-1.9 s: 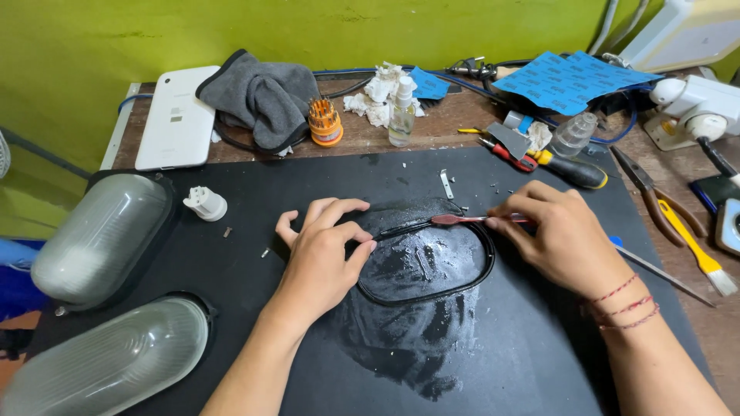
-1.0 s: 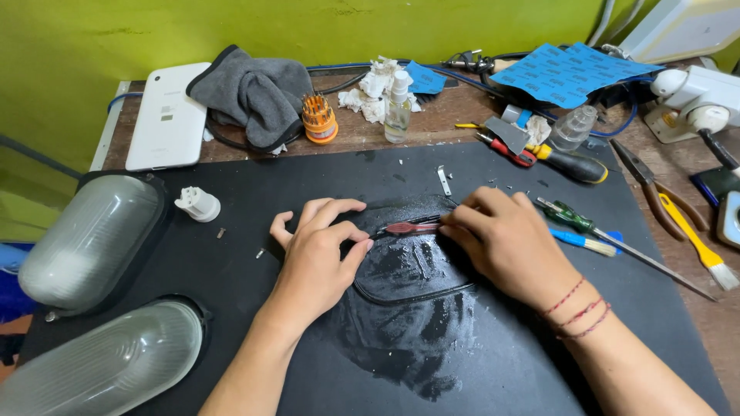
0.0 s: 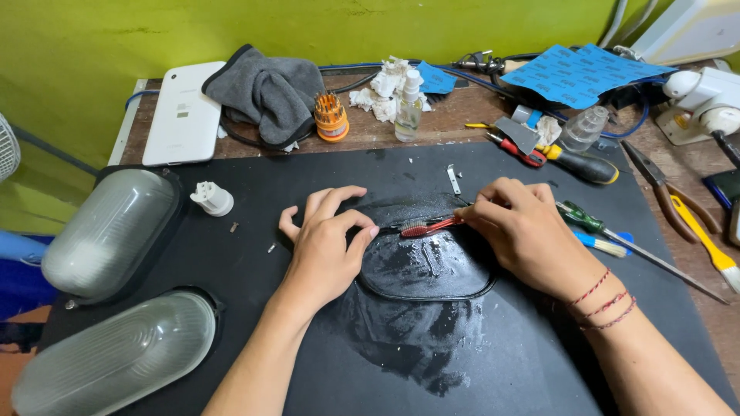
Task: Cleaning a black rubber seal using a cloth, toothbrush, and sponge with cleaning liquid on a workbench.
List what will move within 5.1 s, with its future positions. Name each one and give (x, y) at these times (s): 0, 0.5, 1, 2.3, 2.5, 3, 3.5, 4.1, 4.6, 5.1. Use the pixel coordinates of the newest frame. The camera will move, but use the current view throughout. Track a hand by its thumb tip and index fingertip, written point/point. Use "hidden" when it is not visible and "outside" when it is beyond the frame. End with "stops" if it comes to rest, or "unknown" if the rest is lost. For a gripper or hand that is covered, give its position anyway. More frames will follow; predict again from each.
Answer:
black oval rubber seal: (425, 260) (423, 265) (421, 264) (409, 284) (410, 285) (369, 285) (381, 286) (391, 281) (386, 273) (396, 274)
red toothbrush: (453, 221) (434, 241) (449, 222) (482, 191) (480, 194) (444, 228) (432, 235) (471, 225) (500, 207) (449, 203)
left hand: (370, 231)/(373, 235) (372, 232)/(371, 237) (368, 260)/(345, 256) (366, 233)/(363, 217) (368, 255)/(343, 248) (369, 261)/(363, 239) (368, 251)/(375, 250) (368, 252)/(364, 259) (377, 236)/(373, 209) (373, 244)/(373, 245)
right hand: (473, 222)/(468, 223) (457, 245)/(444, 240) (452, 237)/(453, 220) (487, 203)/(502, 191) (484, 203)/(494, 193) (458, 228)/(459, 227) (450, 235)/(454, 241) (487, 233)/(484, 227) (517, 219)/(511, 209) (476, 231)/(457, 214)

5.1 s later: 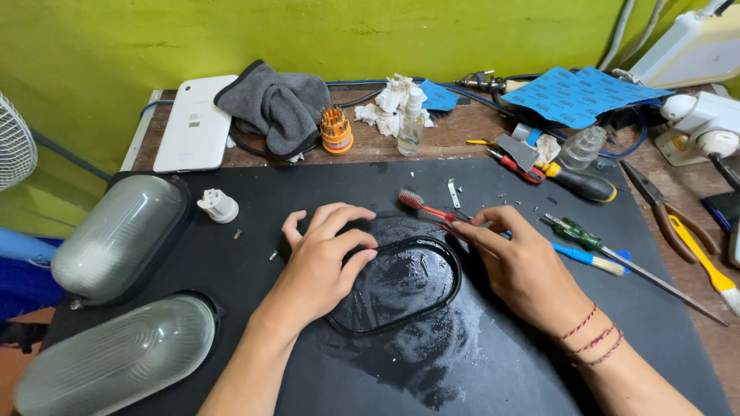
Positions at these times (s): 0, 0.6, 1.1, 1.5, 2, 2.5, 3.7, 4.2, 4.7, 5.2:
black oval rubber seal: (393, 285) (395, 290) (399, 280) (399, 278) (399, 278) (399, 278) hidden hidden (401, 273) (389, 291)
grey and yellow cloth: (275, 107) (275, 107) (275, 107) (275, 107) (275, 107) (274, 103) (419, 299) (436, 314) hidden hidden
left hand: (371, 255)/(371, 256) (364, 264)/(358, 270) (347, 222)/(349, 206) (337, 223)/(327, 253) (368, 237)/(348, 229) (293, 148)/(284, 137) (427, 131)/(398, 165) (416, 216)/(412, 208) (369, 244)/(370, 244) (361, 259)/(362, 263)
right hand: (472, 245)/(454, 228) (452, 261)/(464, 258) (460, 250)/(466, 240) (496, 229)/(505, 223) (485, 240)/(465, 225) (479, 254)/(463, 249) (505, 235)/(492, 223) (536, 245)/(516, 231) unknown

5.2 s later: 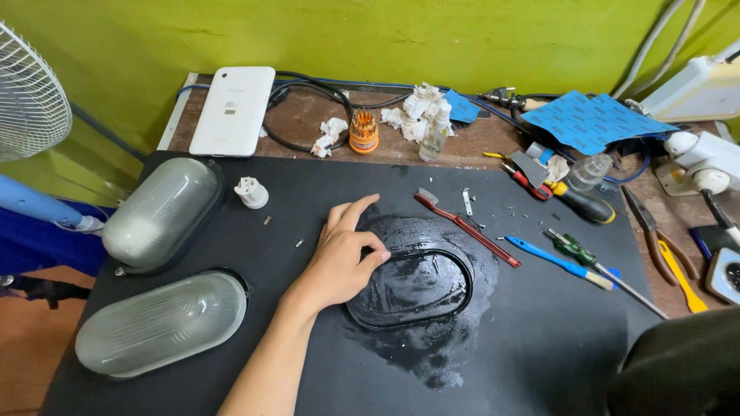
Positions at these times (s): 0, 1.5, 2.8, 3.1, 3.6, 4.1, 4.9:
black oval rubber seal: (408, 287) (380, 279) (392, 285) (383, 285) (383, 279) (389, 285) (390, 282)
left hand: (385, 256)/(384, 259) (414, 239)/(413, 235) (413, 238)/(412, 240) (410, 239)/(413, 241) (408, 237)/(404, 243) (415, 234)/(412, 243) (389, 222)/(390, 201)

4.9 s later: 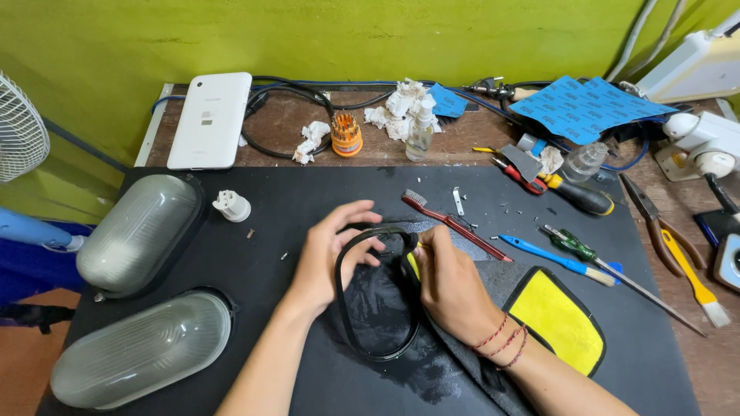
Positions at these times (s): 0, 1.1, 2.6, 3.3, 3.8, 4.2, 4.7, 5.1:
black oval rubber seal: (378, 292) (396, 319) (398, 315) (401, 321) (395, 302) (400, 307) (386, 286) (386, 293)
grey and yellow cloth: (509, 327) (498, 324) (503, 322) (502, 319) (497, 317) (500, 319) (498, 314) (500, 320)
left hand: (373, 230)/(374, 207) (378, 257)/(385, 212) (384, 255)/(391, 222) (396, 257)/(396, 223) (384, 242)/(382, 219) (393, 247)/(389, 225) (371, 227)/(362, 209) (386, 238)/(372, 212)
right hand: (419, 252)/(423, 255) (400, 260)/(394, 245) (414, 260)/(406, 242) (416, 260)/(421, 263) (450, 238)/(442, 224) (422, 255)/(428, 269) (465, 232)/(452, 243) (417, 261)/(426, 272)

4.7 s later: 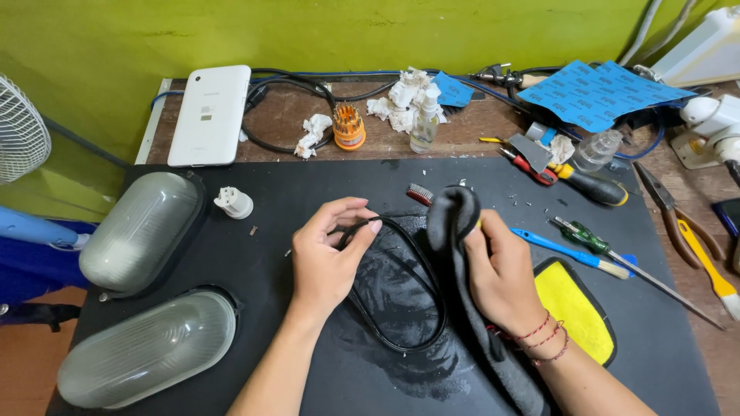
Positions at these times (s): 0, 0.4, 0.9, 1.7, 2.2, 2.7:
grey and yellow cloth: (509, 310) (510, 315) (511, 318) stops
left hand: (376, 223)/(366, 204) (392, 234)/(377, 207) (399, 238)/(390, 224) (373, 215)/(362, 206) (389, 227)/(377, 212) (394, 233)/(379, 214)
right hand: (473, 226)/(460, 237) (424, 256)/(433, 267) (419, 272)/(421, 272) (425, 254)/(418, 249) (423, 272)/(442, 295) (423, 279)/(429, 287)

